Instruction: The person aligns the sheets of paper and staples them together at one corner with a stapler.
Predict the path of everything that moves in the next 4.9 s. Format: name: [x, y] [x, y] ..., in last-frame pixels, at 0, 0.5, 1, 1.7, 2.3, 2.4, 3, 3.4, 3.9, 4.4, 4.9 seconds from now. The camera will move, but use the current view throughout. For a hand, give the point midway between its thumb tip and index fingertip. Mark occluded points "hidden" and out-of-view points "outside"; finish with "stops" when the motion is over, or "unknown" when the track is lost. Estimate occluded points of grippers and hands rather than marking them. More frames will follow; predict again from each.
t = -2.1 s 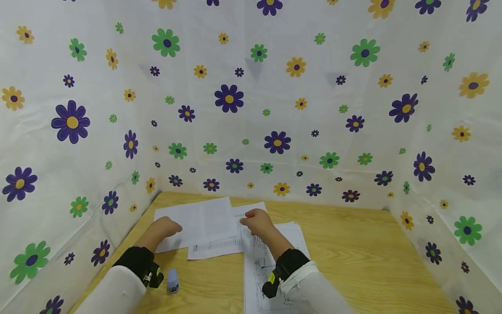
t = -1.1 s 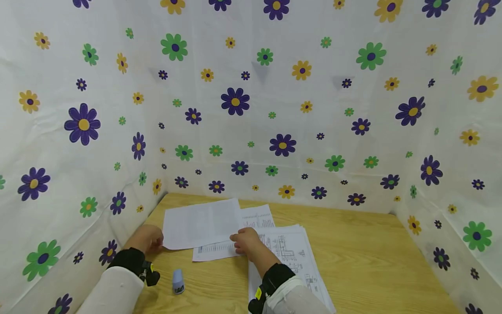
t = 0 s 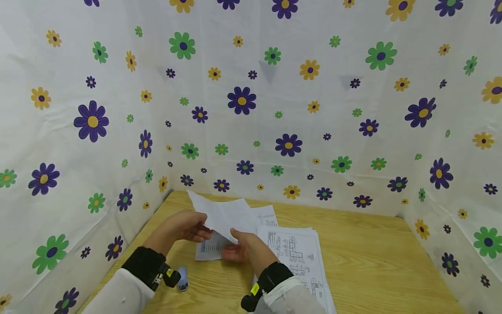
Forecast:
blank white paper sheet: [224, 217] [221, 216] [219, 221] [222, 225] [241, 223] [244, 222] [267, 229] [287, 240] [296, 254] [298, 261] [297, 266]
left hand: [203, 220] [196, 219] [171, 204] [192, 212] [211, 212] [214, 212] [233, 218] [251, 229] [258, 241] [259, 250] [257, 254]
right hand: [226, 231] [230, 227] [234, 227] [241, 220] [260, 214] [262, 214] [284, 220] [303, 234] [311, 247] [314, 255] [314, 258]

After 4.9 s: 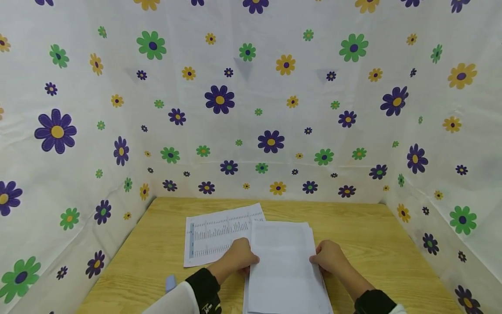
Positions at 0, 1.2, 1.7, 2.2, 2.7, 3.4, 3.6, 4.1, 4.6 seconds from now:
blank white paper sheet: [284, 263] [287, 265] [262, 270] stops
paper sheet with printed table: [223, 234] [223, 234] [223, 234] [223, 234] [217, 233] [217, 233] [216, 233] [217, 235] [212, 227]
left hand: [246, 254] [249, 256] [225, 241] [191, 235] [182, 236] [183, 233] [183, 233] [185, 236] [181, 226]
right hand: [303, 253] [307, 249] [297, 234] [266, 220] [260, 214] [252, 215] [252, 214] [251, 214] [246, 213]

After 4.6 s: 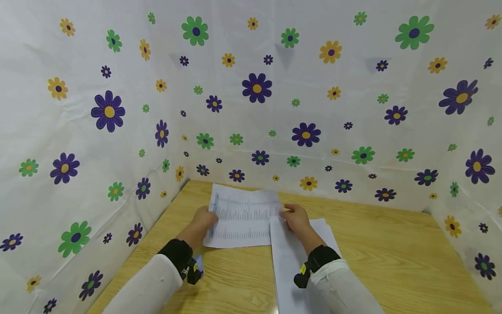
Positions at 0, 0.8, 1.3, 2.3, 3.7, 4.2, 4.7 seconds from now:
paper sheet with printed table: [246, 216] [249, 197] [258, 195] [246, 186] [307, 238] [312, 259] [311, 265]
left hand: [210, 211] [208, 192] [211, 193] [223, 187] [273, 217] [275, 242] [274, 249]
right hand: [273, 206] [278, 192] [282, 189] [269, 204] [317, 214] [320, 233] [319, 240]

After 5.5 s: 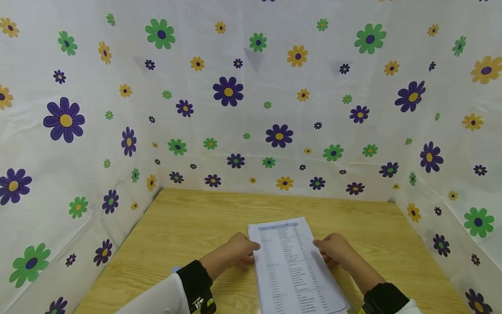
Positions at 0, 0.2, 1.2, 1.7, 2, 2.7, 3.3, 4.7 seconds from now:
paper sheet with printed table: [291, 266] [289, 266] [285, 263] [281, 253] [279, 227] [276, 220] [276, 220] [276, 232]
left hand: [247, 241] [247, 238] [247, 234] [245, 228] [242, 202] [240, 205] [241, 203] [235, 221]
right hand: [306, 240] [305, 243] [300, 246] [297, 234] [299, 207] [293, 212] [293, 213] [297, 230]

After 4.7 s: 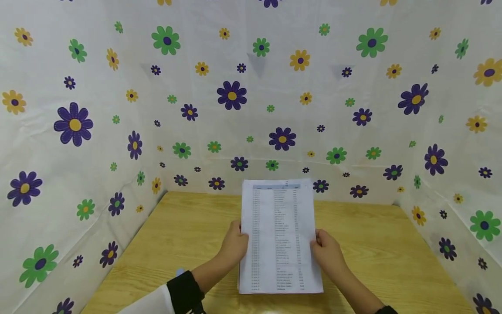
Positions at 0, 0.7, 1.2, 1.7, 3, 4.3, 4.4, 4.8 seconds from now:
paper sheet with printed table: [279, 235] [283, 269] [282, 269] [282, 272] stops
left hand: [238, 223] [236, 230] [235, 229] [236, 229] [243, 228] [188, 257] [184, 263] [186, 266]
right hand: [300, 232] [302, 267] [301, 268] [302, 269] [254, 224] [250, 230] stops

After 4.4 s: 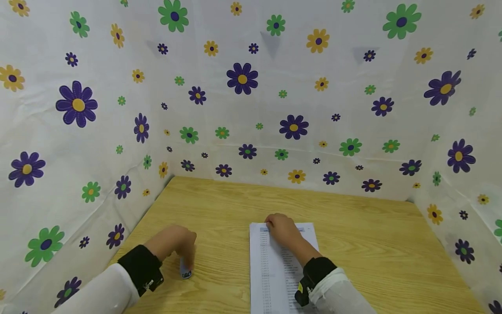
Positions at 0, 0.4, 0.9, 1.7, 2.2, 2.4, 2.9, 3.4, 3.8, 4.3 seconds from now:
small light blue stapler: [186, 267] [190, 266] [222, 242] [237, 238] [242, 236] [245, 234] [246, 230] [252, 229] stops
left hand: [189, 250] [191, 253] [218, 228] [230, 232] [236, 231] [237, 230] [240, 224] [245, 224] stops

